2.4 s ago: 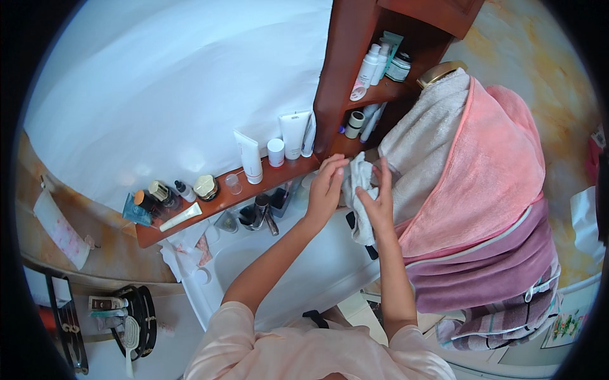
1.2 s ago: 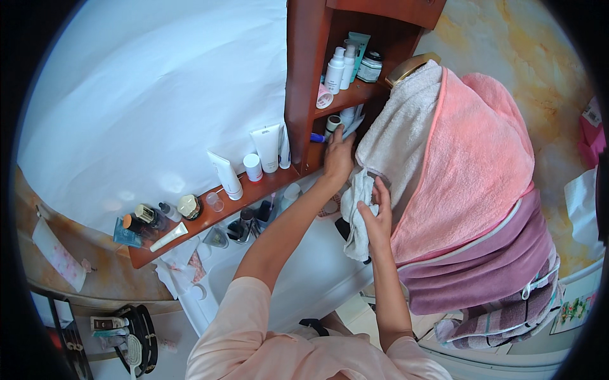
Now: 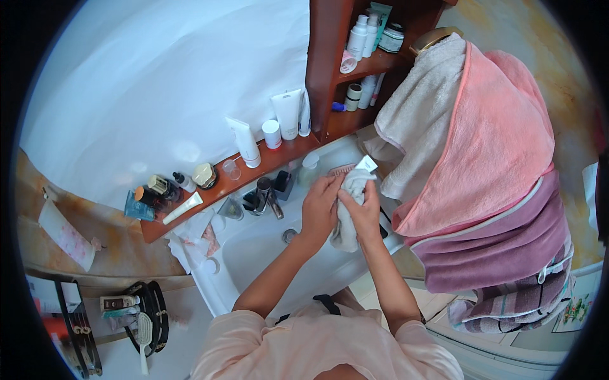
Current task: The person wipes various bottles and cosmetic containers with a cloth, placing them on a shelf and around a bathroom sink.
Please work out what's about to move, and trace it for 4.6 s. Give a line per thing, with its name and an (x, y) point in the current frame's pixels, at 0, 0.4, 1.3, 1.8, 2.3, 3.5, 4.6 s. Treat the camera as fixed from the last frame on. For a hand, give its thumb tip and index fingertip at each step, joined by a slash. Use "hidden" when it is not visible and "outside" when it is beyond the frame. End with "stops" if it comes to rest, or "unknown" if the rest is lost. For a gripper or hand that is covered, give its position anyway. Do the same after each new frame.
white cleaning cloth: (349, 209) (369, 200) (351, 234) (346, 235) (351, 235) (326, 235) (373, 153)
small white tube with blue label: (364, 167) (316, 216) (221, 183) (220, 173) (215, 175) stops
off-white towel: (423, 119) (423, 119) (423, 119) (423, 119) (423, 119) (476, 180) (470, 180)
pink towel: (490, 142) (490, 142) (490, 142) (490, 142) (490, 142) (531, 232) (531, 208)
mauve towel: (495, 242) (495, 242) (495, 242) (495, 242) (495, 242) (512, 301) (508, 292)
left hand: (336, 198)/(342, 174) (314, 235)/(314, 217) (233, 188)/(220, 183) (234, 181)/(221, 180) (238, 190)/(229, 195) (516, 257)/(530, 224) (368, 167)/(366, 136)
right hand: (340, 193)/(353, 175) (374, 177)/(378, 167) (349, 213)/(352, 199) (341, 216)/(344, 203) (342, 221)/(345, 208) (316, 243)/(319, 230) (368, 149)/(371, 139)

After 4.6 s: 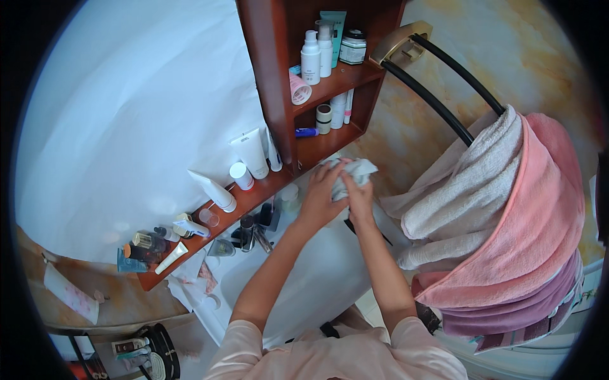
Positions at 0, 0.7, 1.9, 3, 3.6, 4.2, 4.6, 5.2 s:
white cleaning cloth: (350, 177) (351, 195) (346, 257) (311, 282) (357, 262) (318, 287) (320, 294) (319, 275)
cream bottle with dark band: (324, 119) (326, 118) (314, 256) (305, 245) (313, 254) (317, 247) (308, 257) (305, 261)
left hand: (346, 193)/(340, 160) (332, 124)/(319, 107) (327, 262)/(319, 239) (293, 238)/(308, 233) (299, 238)/(319, 237) (307, 238)/(325, 238) (294, 241)/(315, 242) (288, 242)/(310, 239)
right hand: (344, 173)/(347, 160) (353, 176)/(353, 168) (333, 255)/(330, 247) (314, 273)/(302, 263) (342, 260)/(339, 244) (326, 280)/(313, 270) (322, 285)/(310, 275) (315, 274)/(307, 262)

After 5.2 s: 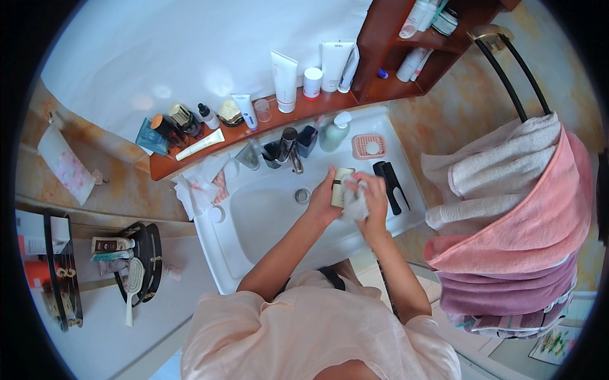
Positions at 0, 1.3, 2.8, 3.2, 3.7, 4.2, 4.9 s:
white cleaning cloth: (355, 203) (352, 221) (385, 91) (389, 178) (396, 190) (420, 186) (371, 190)
cream bottle with dark band: (342, 187) (145, 180) (151, 159) stops
purple tube: (383, 73) (383, 73) (395, 63) (393, 126) (402, 163) (381, 163) (371, 161)
left hand: (329, 164)/(349, 170) (163, 171)/(139, 171) (328, 170)/(332, 158) (370, 154)/(370, 138) (373, 188)/(382, 169) (357, 178)/(360, 161) (350, 177)/(354, 159)
right hand: (350, 202)/(349, 185) (342, 215)/(342, 202) (386, 93)/(387, 75) (391, 153)/(389, 139) (386, 171)/(389, 161) (420, 171)/(429, 163) (375, 180)/(377, 162)

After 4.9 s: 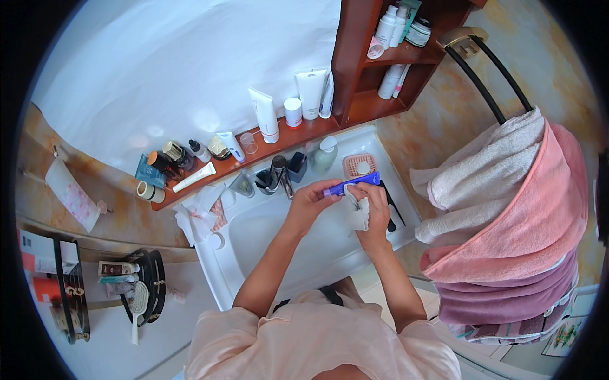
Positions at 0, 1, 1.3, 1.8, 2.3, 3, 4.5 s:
white cleaning cloth: (357, 211) (359, 200) (351, 205) (367, 197) (354, 209) (357, 217) (363, 220)
purple tube: (352, 184) (334, 187) (335, 189) (341, 188) (339, 179) (326, 198) hidden
left hand: (337, 200)/(340, 181) (328, 197)/(332, 181) (330, 200)/(335, 181) (337, 200)/(339, 177) (334, 198)/(331, 165) (335, 202)/(336, 175) (323, 185)/(323, 178)
right hand: (361, 201)/(361, 183) (353, 197)/(353, 180) (348, 198)/(348, 184) (358, 194)/(358, 178) (342, 203)/(341, 187) (350, 208)/(348, 193) (356, 199)/(360, 187)

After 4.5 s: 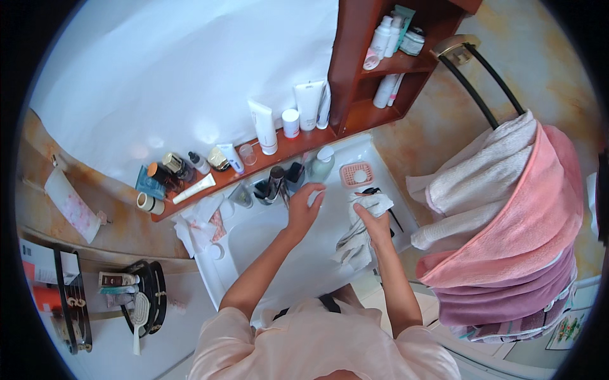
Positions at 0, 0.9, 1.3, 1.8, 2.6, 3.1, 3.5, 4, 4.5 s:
white cleaning cloth: (362, 228) (380, 235) (386, 227) (364, 197) (398, 206) (392, 221) (354, 244) (366, 215) (353, 218)
white pump bottle with clear cap: (385, 90) (389, 88) (388, 104) (369, 167) (349, 223) (335, 237) (337, 228) (335, 230) (336, 213)
left hand: (321, 194)/(321, 188) (390, 99)/(374, 87) (390, 119)/(376, 110) (364, 199)/(353, 176) (351, 246)/(345, 202) (323, 226)/(347, 224) (324, 220)/(344, 220) (330, 228)/(338, 215) (333, 224)/(330, 200)
right hand: (354, 207)/(357, 195) (375, 217)/(378, 208) (380, 210)/(385, 201) (362, 197)/(361, 178) (386, 191)/(387, 180) (372, 212)/(374, 197) (348, 234)/(343, 224) (375, 192)/(367, 180) (341, 226)/(345, 196)

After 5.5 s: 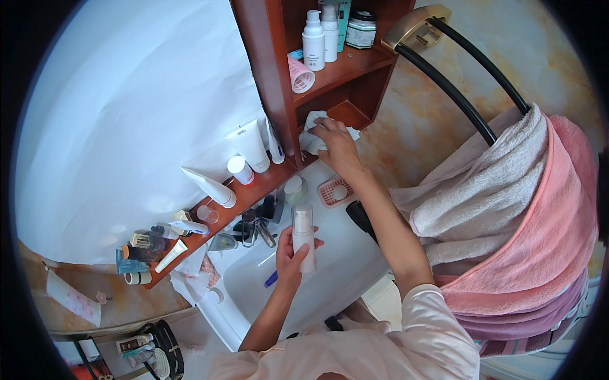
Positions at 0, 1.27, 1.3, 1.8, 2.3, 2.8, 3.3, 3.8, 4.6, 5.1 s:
white cleaning cloth: (317, 134) (343, 107) (347, 106) (343, 116) (337, 119) (324, 131) (329, 117) (333, 118) (341, 110) (340, 110)
white pump bottle with clear cap: (304, 238) (290, 245) (286, 247) (260, 275) (259, 267) (263, 266) (263, 266) (263, 266) hidden hidden
small metal tweezers: (304, 158) (304, 158) (304, 158) (304, 158) (304, 158) (304, 158) (304, 158) (301, 145) (320, 136) hidden
left hand: (307, 247)/(299, 226) (304, 249)/(288, 231) (302, 251)/(286, 234) (271, 273)/(261, 265) (269, 268)/(256, 261) (264, 275)/(251, 261) (324, 186)/(328, 167) (322, 165)/(322, 142) (321, 164)/(328, 146) (322, 178)/(325, 166)
right hand: (326, 150)/(316, 129) (353, 110)/(348, 99) (353, 113)/(348, 101) (354, 128)/(342, 112) (345, 134)/(334, 116) (342, 144)/(332, 124) (340, 134)/(332, 115) (343, 135)/(335, 116) (350, 125)/(344, 106) (347, 126)/(341, 107)

